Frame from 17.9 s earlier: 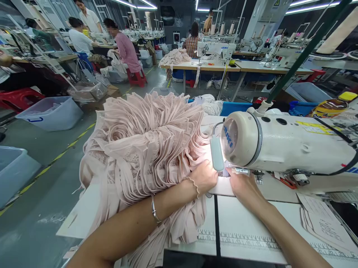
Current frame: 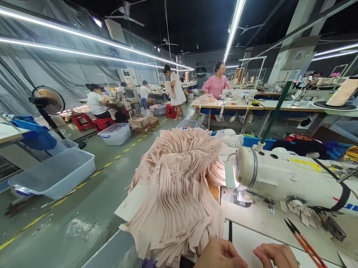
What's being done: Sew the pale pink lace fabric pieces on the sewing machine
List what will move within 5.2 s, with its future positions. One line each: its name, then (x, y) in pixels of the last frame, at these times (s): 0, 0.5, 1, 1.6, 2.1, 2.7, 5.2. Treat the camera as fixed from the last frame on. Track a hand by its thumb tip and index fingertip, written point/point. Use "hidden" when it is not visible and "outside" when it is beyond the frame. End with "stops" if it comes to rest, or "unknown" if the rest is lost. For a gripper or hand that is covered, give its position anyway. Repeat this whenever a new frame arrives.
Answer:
small metal bobbin: hidden outside (239, 244) (237, 239) (252, 265) (238, 229) hidden
left hand: (246, 262)/(241, 265) outside (249, 246)/(243, 239) (244, 238)/(238, 235) (257, 265)/(259, 257) (243, 226)/(240, 229) unknown

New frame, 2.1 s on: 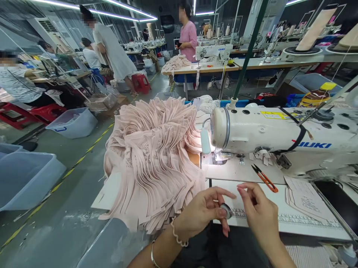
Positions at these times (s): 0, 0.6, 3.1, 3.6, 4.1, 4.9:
small metal bobbin: (225, 211) (214, 187) hidden hidden hidden hidden
left hand: (229, 211)/(231, 202) (217, 185)/(216, 186) unknown
right hand: (240, 189)/(238, 189) (253, 180)/(251, 176) outside unknown

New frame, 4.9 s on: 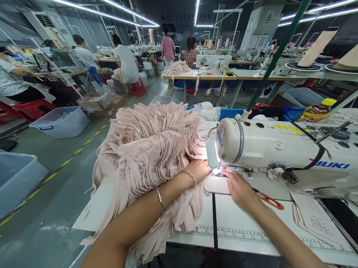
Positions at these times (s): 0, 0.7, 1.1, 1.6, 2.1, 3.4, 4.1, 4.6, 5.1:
pale pink lace fabric piece: hidden hidden hidden (181, 170) (194, 173) (195, 184) (197, 183) (201, 185) (201, 185)
left hand: (212, 166)/(212, 170) (217, 174)/(213, 178) (213, 166)/(212, 170) (184, 159)/(186, 162) (194, 179)/(191, 184) (202, 183)/(199, 188) (203, 183)/(198, 190) stops
right hand: (229, 180)/(220, 171) (228, 180)/(217, 171) (229, 179)/(219, 171) (218, 184)/(208, 182) (201, 168)/(210, 175) (202, 182)/(202, 184) (202, 182)/(201, 188) (239, 187)/(236, 192) (276, 176)/(264, 164)

